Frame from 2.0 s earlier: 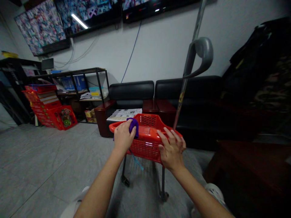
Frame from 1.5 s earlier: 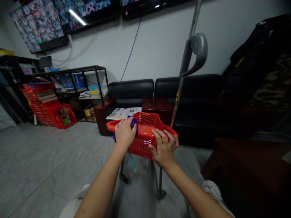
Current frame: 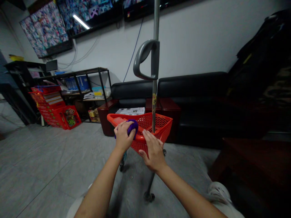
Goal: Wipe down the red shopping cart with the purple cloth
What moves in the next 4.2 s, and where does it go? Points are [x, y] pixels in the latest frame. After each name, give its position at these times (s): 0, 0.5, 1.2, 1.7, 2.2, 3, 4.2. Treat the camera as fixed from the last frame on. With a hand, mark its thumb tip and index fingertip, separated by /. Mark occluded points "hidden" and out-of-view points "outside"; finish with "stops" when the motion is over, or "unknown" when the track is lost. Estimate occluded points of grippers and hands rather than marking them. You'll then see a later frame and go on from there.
red shopping cart: [143, 132] [149, 129] [151, 132] [151, 135] [152, 138] [152, 138] [149, 137]
purple cloth: [132, 127] [139, 130] [141, 130] [120, 132] [118, 135] [133, 135] [132, 130]
left hand: [133, 129]/[133, 122] [138, 131]/[139, 125] [142, 135]/[142, 127] [126, 139]/[123, 131] [125, 142]/[122, 135] [141, 137]/[139, 129] [137, 132]/[134, 128]
right hand: [140, 150]/[143, 132] [140, 150]/[145, 132] [152, 137]/[149, 129] [144, 139]/[141, 133] [137, 143]/[135, 134] [149, 141]/[146, 135] [149, 136]/[146, 136]

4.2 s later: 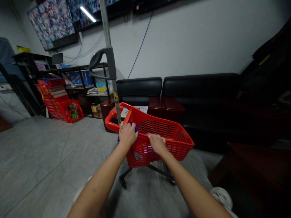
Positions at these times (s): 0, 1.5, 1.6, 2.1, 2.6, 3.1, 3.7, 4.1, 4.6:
red shopping cart: [149, 136] [149, 135] [150, 134] [149, 136] [148, 134] [145, 134] [143, 132] stops
purple cloth: [132, 128] [138, 131] [143, 133] [132, 128] [142, 131] [138, 131] [144, 134] [134, 130] [143, 135]
left hand: [137, 131]/[135, 126] [144, 134]/[141, 128] [148, 135]/[145, 129] [136, 129]/[134, 125] [144, 133]/[142, 129] [141, 132]/[138, 129] [145, 135]/[143, 132] [137, 130]/[135, 128] [145, 135]/[143, 132]
right hand: [149, 135]/[146, 135] [150, 135]/[148, 138] [150, 136]/[148, 138] [152, 136]/[150, 134] [153, 137]/[152, 138] [153, 139]/[152, 138] [150, 140]/[150, 138] [154, 141]/[154, 138] [154, 142]/[154, 139]

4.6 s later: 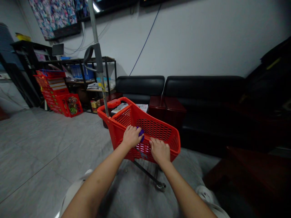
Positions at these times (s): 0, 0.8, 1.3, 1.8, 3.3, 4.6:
red shopping cart: [139, 130] [140, 130] [138, 131] [137, 131] [136, 130] [133, 127]
purple cloth: [140, 134] [133, 130] [140, 137] [140, 140] [135, 135] [137, 144]
left hand: [143, 134]/[140, 131] [137, 128]/[134, 128] [144, 135]/[142, 135] [144, 138]/[142, 137] [139, 134]/[137, 134] [140, 144]/[140, 141]
right hand: [151, 141]/[151, 139] [160, 144]/[160, 142] [156, 148]/[157, 149] [149, 147]/[150, 147] [146, 159]/[149, 145] [144, 151]/[142, 147]

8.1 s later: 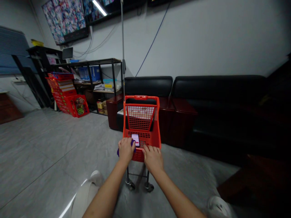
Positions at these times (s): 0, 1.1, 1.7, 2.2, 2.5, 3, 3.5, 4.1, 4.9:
red shopping cart: [141, 128] [142, 128] [140, 129] [142, 129] [143, 129] [144, 129] [145, 129] [145, 129] [148, 129]
purple cloth: [130, 145] [135, 146] [124, 143] [128, 143] [136, 144] [126, 143] [136, 146] [138, 147] [132, 148]
left hand: [134, 142]/[133, 140] [140, 144]/[137, 141] [129, 142]/[128, 140] [131, 141]/[130, 140] [140, 145]/[139, 143] [130, 140]/[130, 140] [139, 145]/[137, 143] [141, 147]/[139, 144] [135, 145]/[135, 144]
right hand: [143, 150]/[144, 146] [147, 151]/[145, 144] [142, 151]/[139, 149] [146, 151]/[144, 151] [148, 150]/[147, 151] [148, 147]/[145, 144] [149, 148]/[148, 145] [148, 149]/[147, 147] [143, 144]/[142, 141]

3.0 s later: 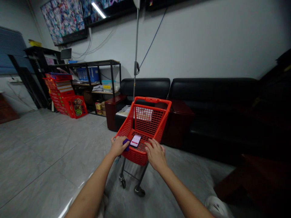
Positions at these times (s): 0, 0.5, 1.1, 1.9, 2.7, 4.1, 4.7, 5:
red shopping cart: [143, 130] [143, 130] [144, 130] [147, 130] [151, 132] [154, 136] stops
purple cloth: [125, 144] [135, 147] [136, 148] [131, 148] [125, 146] [122, 140] [126, 139] [130, 140]
left hand: [129, 141]/[129, 141] [138, 145]/[136, 143] [139, 148]/[138, 145] [134, 146]/[134, 145] [129, 144]/[130, 144] [125, 138]/[123, 136] [129, 137]/[127, 135] [136, 136]/[133, 135]
right hand: [146, 148]/[144, 145] [148, 149]/[146, 146] [147, 150]/[145, 147] [141, 145]/[141, 142] [145, 140]/[145, 138] [150, 139]/[149, 139] [148, 139]/[147, 141] [144, 139]/[143, 141]

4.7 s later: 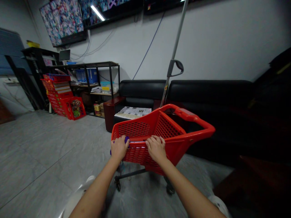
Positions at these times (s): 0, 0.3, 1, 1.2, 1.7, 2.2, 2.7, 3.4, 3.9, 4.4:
red shopping cart: [154, 139] [151, 139] [147, 140] [147, 140] [142, 138] [141, 140] [141, 139] [138, 139] [133, 138] [133, 139]
purple cloth: [125, 141] [129, 143] [131, 139] [129, 138] [133, 137] [124, 139] [138, 136] [135, 135] [140, 132] [142, 132]
left hand: [128, 140]/[125, 138] [135, 139]/[132, 137] [135, 136]/[132, 135] [132, 137]/[130, 135] [135, 137]/[132, 134] [127, 137]/[124, 136] [142, 135]/[139, 134] [137, 134]/[135, 132] [143, 132]/[141, 129] [143, 132]/[140, 129]
right hand: [147, 141]/[146, 143] [143, 142]/[142, 144] [145, 140]/[144, 142] [146, 140]/[145, 142] [142, 140]/[142, 141] [147, 138]/[147, 138] [150, 138]/[150, 139] [146, 138]/[146, 133] [152, 135]/[152, 133] [152, 136]/[152, 133]

